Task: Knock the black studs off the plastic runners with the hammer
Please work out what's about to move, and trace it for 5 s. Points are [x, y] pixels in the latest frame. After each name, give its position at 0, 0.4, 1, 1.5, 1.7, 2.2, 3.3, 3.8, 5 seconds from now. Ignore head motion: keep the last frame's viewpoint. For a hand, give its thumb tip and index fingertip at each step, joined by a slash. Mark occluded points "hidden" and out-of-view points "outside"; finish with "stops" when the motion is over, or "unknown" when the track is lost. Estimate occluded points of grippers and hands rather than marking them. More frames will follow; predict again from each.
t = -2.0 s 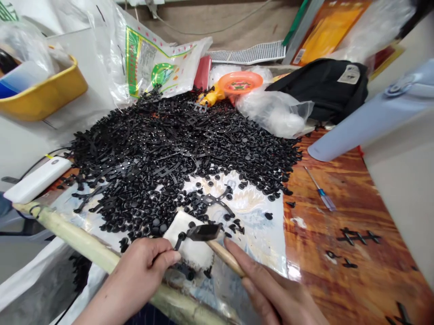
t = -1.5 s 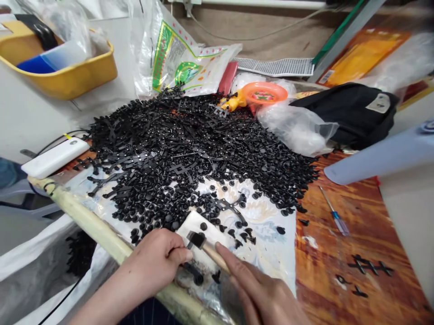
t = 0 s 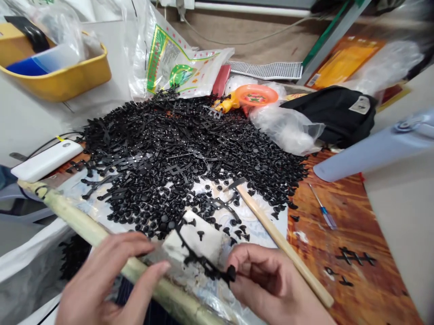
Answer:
wooden-handled hammer: [278, 238] [278, 238] [278, 238] [270, 224] [262, 214] [272, 211] [267, 213] [261, 214] [259, 218]
black plastic runner: [202, 259] [192, 287] [194, 281] [191, 268] [197, 271] [200, 270] [203, 267] stops
left hand: [171, 264]/[163, 254] [199, 271]/[182, 304] [201, 264]/[195, 272] [196, 245]/[181, 268] [199, 242]/[184, 267] [206, 242]/[192, 266] stops
right hand: [221, 285]/[226, 280] [199, 295]/[203, 296] [210, 239]/[198, 238] [249, 216]/[246, 206] [260, 212]/[255, 205] [269, 213]/[259, 206] [262, 219]/[248, 205] [258, 222]/[245, 205] [255, 227]/[243, 206]

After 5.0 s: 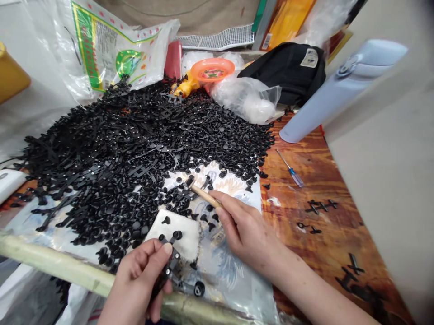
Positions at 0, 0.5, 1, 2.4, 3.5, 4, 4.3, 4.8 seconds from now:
wooden-handled hammer: [215, 203] [215, 203] [212, 206] [215, 205] [182, 222] [183, 223] [183, 222] [198, 211]
black plastic runner: [173, 266] [174, 266] [169, 270] [172, 267] [168, 274] [171, 271] [171, 272] [176, 270]
left hand: [176, 240]/[166, 267] [177, 241]/[165, 268] [175, 241]/[165, 267] [179, 240]/[166, 261] [180, 249]/[165, 264] [177, 244]/[163, 260] [178, 245]/[164, 264] [180, 247]/[168, 265]
right hand: [221, 210]/[209, 193] [221, 212]/[208, 195] [220, 215]/[206, 198] [222, 216]/[206, 203] [186, 242]/[174, 233] [185, 241]/[175, 233] [186, 241]/[176, 233] [201, 220]/[188, 222]

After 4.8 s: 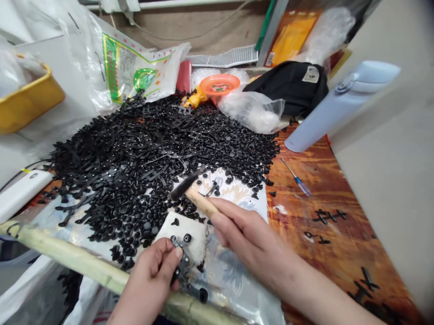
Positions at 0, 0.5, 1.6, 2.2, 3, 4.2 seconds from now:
wooden-handled hammer: [209, 209] [223, 251] [194, 232] [189, 232] [185, 231] [221, 256]
black plastic runner: [184, 269] [184, 274] [163, 276] [167, 273] [172, 274] [172, 279]
left hand: [188, 247]/[177, 264] [182, 246]/[175, 264] [164, 250]/[159, 270] [169, 245]/[163, 265] [175, 247]/[164, 268] [172, 250]/[164, 268]
right hand: [210, 220]/[198, 221] [237, 264]/[213, 232] [188, 238]/[195, 250] [190, 246]/[181, 244] [189, 245]/[182, 246] [225, 266]/[201, 238]

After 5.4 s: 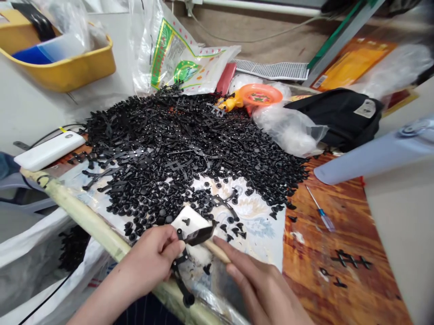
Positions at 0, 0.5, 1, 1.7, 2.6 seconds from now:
wooden-handled hammer: [218, 252] [194, 229] [212, 220] [201, 225] [204, 224]
black plastic runner: [178, 269] [186, 278] [174, 260] [162, 258] [172, 251]
left hand: [185, 243]/[174, 253] [191, 269]/[179, 277] [193, 267]/[188, 261] [184, 244]/[179, 261] [191, 230]/[184, 250]
right hand: [233, 267]/[215, 240] [185, 252]/[191, 254] [188, 244]/[195, 250] [199, 233]/[198, 242] [217, 231]/[212, 239]

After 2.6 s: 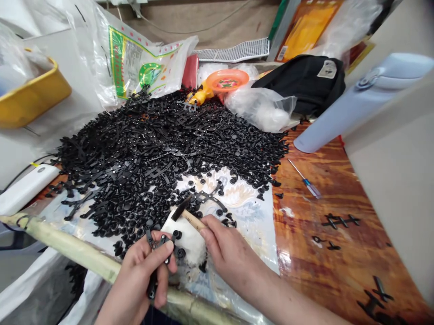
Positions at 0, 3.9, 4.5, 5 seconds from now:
wooden-handled hammer: [198, 224] [265, 210] stops
black plastic runner: hidden hidden [110, 182] [155, 186]

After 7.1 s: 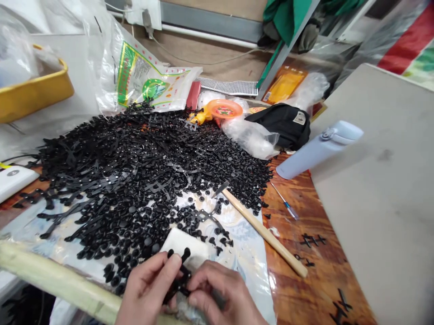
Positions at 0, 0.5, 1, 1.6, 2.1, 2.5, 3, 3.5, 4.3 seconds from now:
black plastic runner: [180, 278] [180, 279] [171, 278] [162, 277] [164, 277] [165, 277] [164, 278] [164, 279] [162, 276]
left hand: [184, 254]/[176, 276] [180, 258]/[175, 285] unknown
right hand: [187, 291]/[192, 299] [202, 242]/[200, 248] [203, 227]/[200, 233] [197, 223]/[191, 229] [195, 239]/[190, 240] [198, 224]/[194, 222] [212, 232]/[208, 240] [185, 231]/[179, 232] [198, 221]/[195, 229]

